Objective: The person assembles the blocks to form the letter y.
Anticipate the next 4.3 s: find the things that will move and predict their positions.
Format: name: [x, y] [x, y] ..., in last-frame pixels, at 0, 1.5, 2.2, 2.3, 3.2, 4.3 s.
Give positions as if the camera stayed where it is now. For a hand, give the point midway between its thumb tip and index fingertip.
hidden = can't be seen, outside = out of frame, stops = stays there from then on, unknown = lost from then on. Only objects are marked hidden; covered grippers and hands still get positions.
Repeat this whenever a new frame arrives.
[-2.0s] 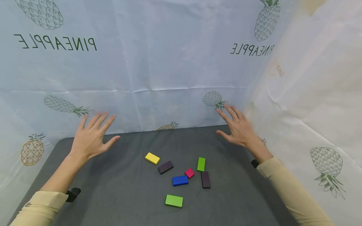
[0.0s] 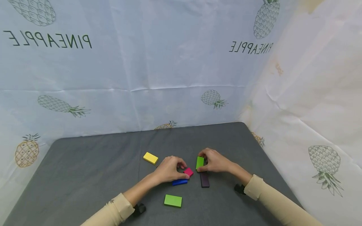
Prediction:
small red square block: [189, 172] [187, 163] stops
green rectangular block: [200, 163] [195, 151] [194, 151] [194, 151] [192, 153] [191, 154]
left hand: [187, 175] [186, 166] stops
right hand: [198, 165] [193, 152] stops

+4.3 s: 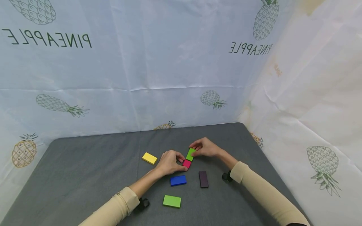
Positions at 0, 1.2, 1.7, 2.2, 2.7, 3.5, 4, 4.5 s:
right hand: [190, 153] [190, 154] [191, 154] [191, 154] [190, 154] [191, 153] [195, 156] [200, 169]

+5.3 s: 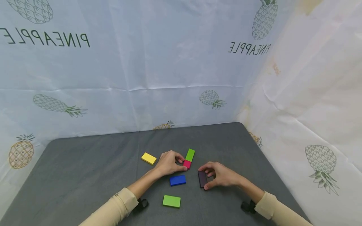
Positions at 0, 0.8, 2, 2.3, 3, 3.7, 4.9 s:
dark purple rectangular block: [203, 179] [203, 179] [197, 144] [195, 144] stops
right hand: [202, 181] [203, 181] [198, 145] stops

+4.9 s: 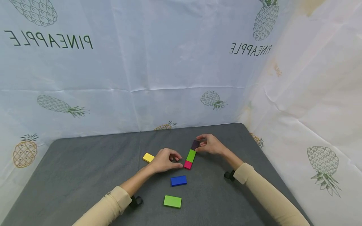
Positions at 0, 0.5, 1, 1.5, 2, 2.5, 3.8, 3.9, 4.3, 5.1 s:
dark purple rectangular block: hidden hidden [165, 164] [166, 164] [173, 161] [177, 160] stops
left hand: [181, 165] [171, 165] [168, 168] [169, 168] [177, 164] [181, 164] [178, 164] stops
right hand: [196, 145] [189, 152] [186, 162] [187, 166] stops

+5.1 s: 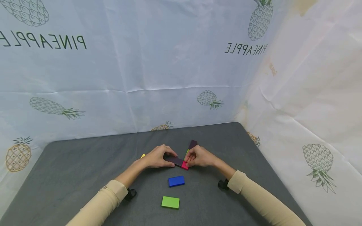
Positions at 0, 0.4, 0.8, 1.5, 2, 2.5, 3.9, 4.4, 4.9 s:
yellow rectangular block: [143, 156] [143, 156] [143, 156] [147, 160] [153, 156] [159, 155] [164, 156] stops
left hand: [175, 163] [167, 161] [156, 163] [148, 163] [154, 160] [160, 159] [164, 159] stops

